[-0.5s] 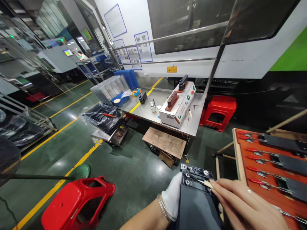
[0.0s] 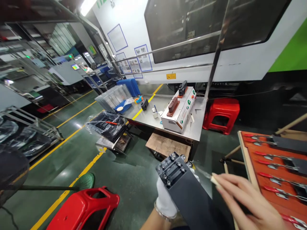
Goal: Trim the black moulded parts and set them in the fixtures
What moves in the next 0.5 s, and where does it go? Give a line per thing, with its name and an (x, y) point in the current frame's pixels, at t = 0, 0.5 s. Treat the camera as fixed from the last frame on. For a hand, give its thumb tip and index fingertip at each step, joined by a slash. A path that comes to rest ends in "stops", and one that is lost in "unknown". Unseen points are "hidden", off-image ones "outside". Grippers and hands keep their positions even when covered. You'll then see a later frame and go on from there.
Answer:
black moulded plastic housing: (191, 198) (199, 208)
white-handled trimming knife: (213, 180) (207, 171)
left hand: (170, 167)/(192, 169) (177, 180)/(202, 182)
right hand: (221, 188)/(211, 177) (215, 179)/(206, 172)

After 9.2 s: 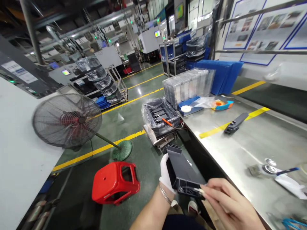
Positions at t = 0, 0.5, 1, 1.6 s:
black moulded plastic housing: (183, 171) (185, 166) (171, 145) (160, 128)
white-handled trimming knife: (201, 191) (209, 177) (176, 147) (166, 124)
left hand: (169, 153)/(179, 158) (172, 149)/(182, 153) unknown
right hand: (211, 193)/(204, 189) (220, 185)/(211, 182) (179, 147)/(175, 146) (167, 125)/(166, 126)

